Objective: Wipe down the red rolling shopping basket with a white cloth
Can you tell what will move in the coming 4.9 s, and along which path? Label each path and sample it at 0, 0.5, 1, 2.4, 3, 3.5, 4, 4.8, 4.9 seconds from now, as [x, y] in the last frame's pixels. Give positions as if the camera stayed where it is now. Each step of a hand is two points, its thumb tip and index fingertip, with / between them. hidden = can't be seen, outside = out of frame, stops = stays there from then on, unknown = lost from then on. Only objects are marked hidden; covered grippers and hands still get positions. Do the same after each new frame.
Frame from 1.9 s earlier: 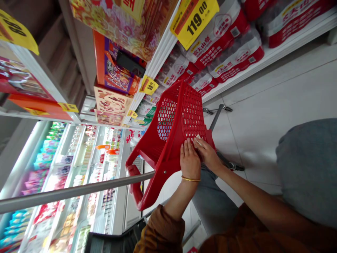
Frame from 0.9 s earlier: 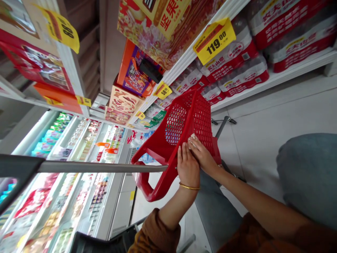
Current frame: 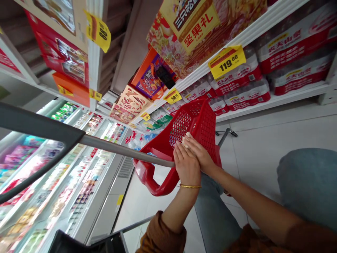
white cloth: [187, 138] [193, 139] hidden [187, 158] hidden hidden [186, 167] stops
red rolling shopping basket: [187, 141] [180, 143] [171, 145] [172, 153] [168, 160] [164, 168] [177, 155] stops
left hand: [190, 154]/[184, 143] [196, 152]/[191, 138] [197, 150]/[182, 140] [192, 164]/[180, 154] unknown
right hand: [189, 151]/[184, 140] [194, 151]/[190, 139] [192, 152]/[182, 142] [186, 165]/[182, 145] unknown

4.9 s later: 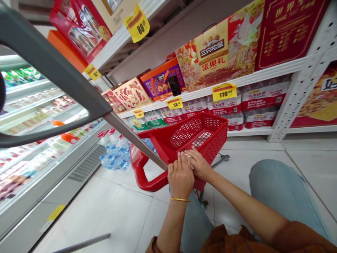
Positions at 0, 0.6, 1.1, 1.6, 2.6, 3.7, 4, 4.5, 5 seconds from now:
white cloth: [190, 160] [197, 154] [195, 158] [196, 158] [197, 154] [207, 152] [212, 148] [201, 154] [214, 144]
red rolling shopping basket: [186, 145] [187, 145] [191, 145] [194, 145] stops
left hand: [188, 163]/[184, 151] [187, 162]/[185, 155] [187, 162]/[185, 157] [192, 159]/[190, 157] [190, 160]/[191, 158] [191, 160]/[190, 158] [191, 159]/[190, 158] [190, 160]/[190, 158] [193, 158]/[190, 154]
right hand: [188, 163]/[181, 157] [196, 155]/[191, 150] [196, 160]/[189, 150] [196, 159]/[191, 154] [201, 158]/[191, 153] [209, 154]/[201, 150] [216, 150]/[208, 141] [201, 156]/[194, 151] [212, 149]/[207, 142]

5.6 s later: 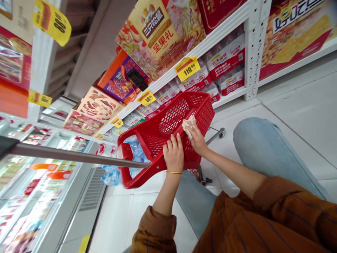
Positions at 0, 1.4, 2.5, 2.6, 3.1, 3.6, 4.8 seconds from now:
white cloth: [189, 126] [192, 140] [194, 145] [191, 141] [191, 146] [195, 148] [196, 137]
red rolling shopping basket: [172, 134] [179, 131] [177, 132] [177, 131] stops
left hand: [179, 145]/[178, 134] [186, 146]/[187, 135] [184, 148]/[184, 139] [184, 148]/[184, 139] [184, 147]/[184, 140] [184, 148]/[185, 139] [184, 151]/[186, 141]
right hand: [190, 134]/[185, 126] [192, 143]/[188, 136] [194, 149]/[192, 141] [193, 147]/[190, 137] [191, 151]/[188, 143] [196, 152]/[193, 144] [196, 138]/[197, 133]

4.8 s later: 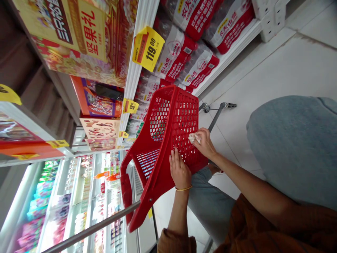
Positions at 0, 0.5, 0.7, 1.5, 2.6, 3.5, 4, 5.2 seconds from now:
white cloth: [194, 138] [193, 136] [194, 133] [190, 141] [187, 129] [182, 145] [174, 138] [186, 150]
red rolling shopping basket: [170, 141] [170, 140] [169, 140] hidden [164, 139] [162, 149] [161, 154] [161, 157]
right hand: [195, 139]/[194, 133] [193, 143]/[194, 131] [197, 137]/[196, 127] [193, 150]/[187, 141] [189, 134]/[185, 126] [186, 152]/[178, 146] [177, 144]/[169, 137] [191, 159]/[184, 151]

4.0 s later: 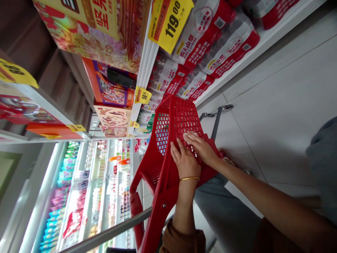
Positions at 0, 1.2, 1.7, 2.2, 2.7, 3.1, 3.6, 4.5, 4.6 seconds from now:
white cloth: [189, 136] [202, 152] [199, 148] [199, 121] [197, 139] [196, 153] [205, 115] [201, 144] [201, 140]
red rolling shopping basket: [173, 153] [173, 157] [175, 154] [182, 147] [183, 141] [180, 145] [182, 144] [184, 139] [184, 139]
left hand: [191, 158]/[185, 143] [184, 148]/[169, 138] [183, 152]/[170, 141] [192, 155]/[179, 141] [188, 154]/[178, 140] [185, 155]/[175, 143] [194, 136]/[191, 117] [191, 137]/[190, 121] [191, 136]/[191, 121]
right hand: [191, 144]/[184, 136] [206, 162]/[199, 153] [203, 156]/[196, 146] [202, 131]/[198, 116] [197, 151]/[192, 140] [198, 163]/[191, 157] [208, 126]/[205, 111] [200, 156]/[192, 149] [204, 149]/[197, 141]

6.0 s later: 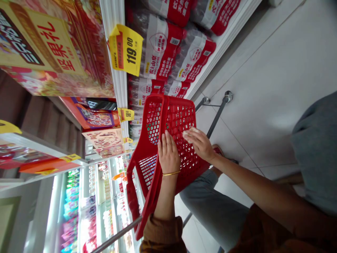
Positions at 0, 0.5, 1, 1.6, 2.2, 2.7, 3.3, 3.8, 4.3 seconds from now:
white cloth: [190, 134] [189, 130] [191, 140] [189, 129] [190, 138] [188, 125] [180, 112] [185, 130] [175, 111]
left hand: [173, 147]/[172, 133] [177, 147]/[180, 137] [173, 147]/[177, 138] [174, 147]/[177, 138] [171, 142]/[174, 132] [171, 131]/[171, 119] [175, 127]/[176, 118] [176, 130]/[176, 122] [174, 131]/[175, 122]
right hand: [192, 140]/[184, 134] [191, 139]/[184, 131] [195, 145]/[186, 140] [192, 136]/[184, 129] [195, 144]/[186, 139] [193, 131]/[185, 124] [181, 120]/[176, 111] [187, 137]/[179, 130] [177, 120]/[170, 109]

